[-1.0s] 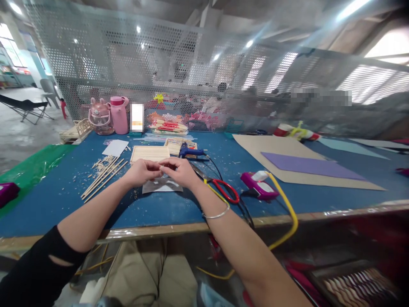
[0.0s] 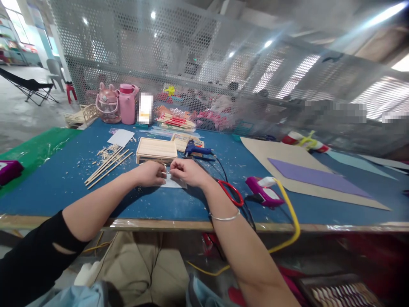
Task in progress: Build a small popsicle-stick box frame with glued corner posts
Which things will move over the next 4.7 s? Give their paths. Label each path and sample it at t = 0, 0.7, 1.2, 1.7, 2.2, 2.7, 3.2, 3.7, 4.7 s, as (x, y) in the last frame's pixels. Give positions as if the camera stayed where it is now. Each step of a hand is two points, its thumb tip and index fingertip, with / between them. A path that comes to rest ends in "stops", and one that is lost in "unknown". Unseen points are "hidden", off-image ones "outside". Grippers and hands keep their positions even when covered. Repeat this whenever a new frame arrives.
short wooden stick: (164, 174) (164, 174) (163, 174) (164, 175) (162, 174) (162, 174) (163, 175) (167, 164) (161, 171)
short wooden stick: (169, 173) (171, 171) (168, 173) (173, 172) (166, 171) (168, 171) (169, 172) (173, 165) (169, 171)
left hand: (164, 180)/(166, 176) (165, 181)/(167, 176) (165, 181)/(167, 176) (165, 181)/(167, 176) (164, 181)/(166, 178) (165, 181)/(167, 177) (165, 181)/(167, 178) (175, 169)/(168, 172) (165, 177)/(165, 175)

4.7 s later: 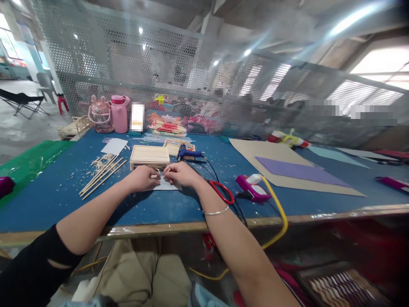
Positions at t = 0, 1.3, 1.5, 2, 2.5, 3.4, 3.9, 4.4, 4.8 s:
short wooden stick: (155, 177) (158, 180) (157, 178) (158, 179) (157, 179) (156, 179) (160, 175) (157, 161) (162, 165)
short wooden stick: (164, 176) (166, 177) (162, 177) (167, 177) (161, 176) (164, 174) (169, 172) (167, 162) (166, 162)
left hand: (159, 182)/(159, 180) (158, 186)/(160, 184) (157, 186)/(159, 184) (157, 187)/(159, 185) (157, 186)/(159, 184) (158, 183)/(159, 180) (166, 175)/(168, 177) (156, 157)/(157, 161) (168, 166)/(165, 168)
right hand: (165, 175)/(163, 177) (166, 179)/(164, 181) (166, 179)/(164, 181) (167, 177)/(165, 180) (166, 176)/(164, 178) (166, 170)/(164, 176) (167, 167)/(168, 175) (165, 165)/(169, 163) (164, 165)/(166, 165)

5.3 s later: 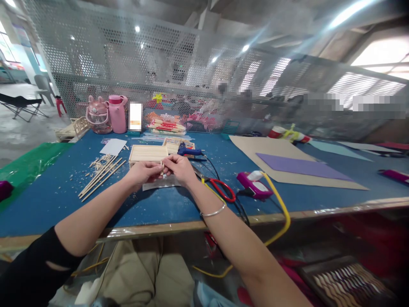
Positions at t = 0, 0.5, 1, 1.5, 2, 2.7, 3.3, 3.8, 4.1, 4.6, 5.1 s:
short wooden stick: (161, 167) (160, 167) (159, 168) (158, 168) (158, 166) (160, 163) (134, 158) (132, 163) (133, 144) (135, 146) (135, 148)
short wooden stick: (164, 166) (162, 167) (160, 169) (159, 168) (168, 163) (163, 163) (171, 161) (176, 167) (174, 140) (173, 142) (171, 145)
left hand: (167, 165)/(165, 170) (165, 167)/(161, 171) (163, 163)/(158, 170) (164, 165)/(161, 168) (163, 165)/(160, 167) (165, 166)/(166, 165) (142, 154)/(136, 157) (137, 160)/(133, 163) (135, 141)/(134, 143) (137, 148)/(136, 148) (138, 149)/(137, 152)
right hand: (161, 159)/(163, 164) (157, 177)/(158, 155) (155, 175)/(153, 159) (155, 176)/(153, 157) (172, 169)/(163, 155) (160, 163)/(162, 166) (167, 158)/(171, 160) (174, 162)/(176, 166) (171, 142)/(174, 143) (170, 142)/(171, 144) (169, 145)/(170, 148)

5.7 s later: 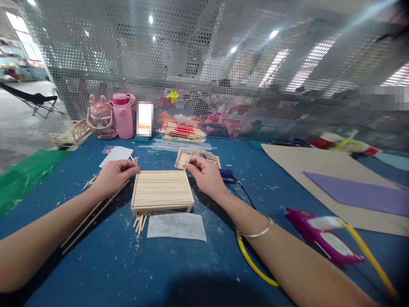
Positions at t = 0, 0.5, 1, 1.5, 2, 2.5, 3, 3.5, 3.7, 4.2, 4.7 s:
short wooden stick: (137, 165) (132, 168) (127, 182) (124, 180) (126, 183) (130, 185) hidden hidden hidden hidden (138, 197)
short wooden stick: (187, 163) (184, 222) (188, 224) stops
blue hot glue gun: (225, 174) (225, 174) (205, 169) (222, 145) (228, 145) (240, 214) (161, 156) (155, 155) (154, 155) (156, 154) (206, 144)
left hand: (139, 168)/(139, 170) (134, 173)/(135, 183) (128, 184)/(133, 194) (125, 180)/(133, 191) (125, 185)/(133, 188) (128, 186)/(136, 191) (135, 197)/(139, 206) (136, 198)/(139, 207) (136, 197)/(139, 206) (135, 198)/(138, 207) (133, 195)/(138, 205)
right hand: (187, 163)/(187, 167) (189, 224)/(189, 230) (219, 176)/(209, 166) (216, 153)/(215, 157) (225, 153)/(229, 140) (237, 226)/(233, 255) (171, 163)/(181, 182) (161, 160)/(167, 171) (159, 160)/(166, 171) (161, 159)/(167, 170) (211, 147)/(214, 162)

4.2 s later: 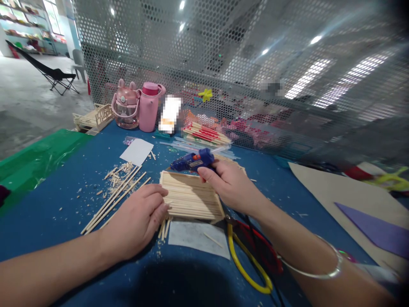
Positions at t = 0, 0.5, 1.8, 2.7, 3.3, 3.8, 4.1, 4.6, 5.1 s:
short wooden stick: hidden (167, 204) (170, 177) (165, 171) (164, 173) stops
blue hot glue gun: (195, 160) (257, 160) (231, 183) stops
left hand: (165, 204)/(165, 214) (163, 200)/(164, 211) (174, 181)/(170, 184) (169, 182)/(164, 169) (170, 182)/(166, 169) (169, 183)/(170, 172) stops
right hand: (199, 166)/(200, 178) (265, 164)/(258, 180) (170, 177)/(166, 173) (167, 163)/(165, 167) (167, 164)/(164, 169) (167, 164)/(163, 170) (167, 165)/(164, 172) (166, 165)/(165, 175) (166, 166)/(167, 176)

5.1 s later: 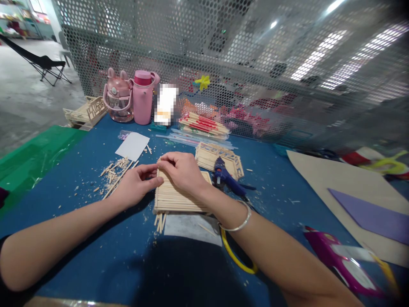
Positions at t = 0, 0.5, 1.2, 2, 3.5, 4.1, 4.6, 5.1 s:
short wooden stick: (158, 171) (160, 162) (160, 160) (160, 162) stops
blue hot glue gun: (226, 176) (226, 176) (224, 172) (248, 157) (194, 167) (194, 165) (198, 167) hidden
left hand: (163, 178)/(163, 167) (154, 170)/(154, 161) (149, 166)/(163, 152) (153, 170)/(163, 154) (159, 160)/(161, 156) (159, 161)/(162, 157) stops
right hand: (161, 161)/(162, 171) (171, 169)/(159, 153) (234, 179)/(230, 160) (241, 163)/(242, 164) (194, 172)/(192, 186) (193, 172)/(195, 184) (195, 175)/(197, 189) unknown

